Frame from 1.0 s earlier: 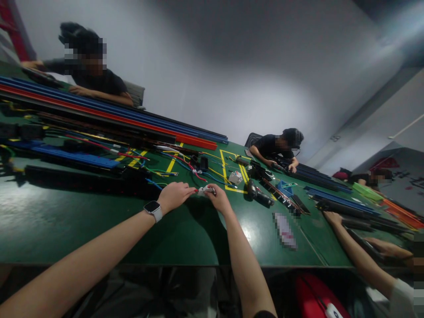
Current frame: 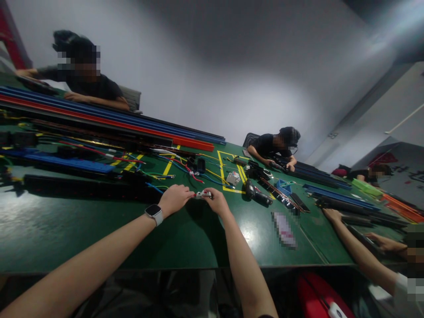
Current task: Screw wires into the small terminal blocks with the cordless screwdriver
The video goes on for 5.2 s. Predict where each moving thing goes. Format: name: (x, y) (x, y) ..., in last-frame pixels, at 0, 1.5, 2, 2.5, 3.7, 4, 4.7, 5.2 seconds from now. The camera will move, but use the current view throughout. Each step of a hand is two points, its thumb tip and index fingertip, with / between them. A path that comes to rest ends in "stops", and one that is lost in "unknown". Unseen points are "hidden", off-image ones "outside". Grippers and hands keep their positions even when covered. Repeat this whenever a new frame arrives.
black cordless screwdriver: (257, 194) (247, 191) (248, 193) (233, 213) (209, 215) stops
left hand: (193, 197)/(194, 195) (200, 196)/(199, 195) (199, 196)/(198, 194) (199, 196)/(197, 193) (202, 190)/(200, 188) stops
right hand: (205, 196)/(203, 191) (250, 197)/(252, 193) (249, 200)/(253, 194) (224, 216)/(224, 211) (202, 224)/(201, 220) (203, 222)/(202, 218) (201, 224)/(199, 225) (202, 224)/(199, 229)

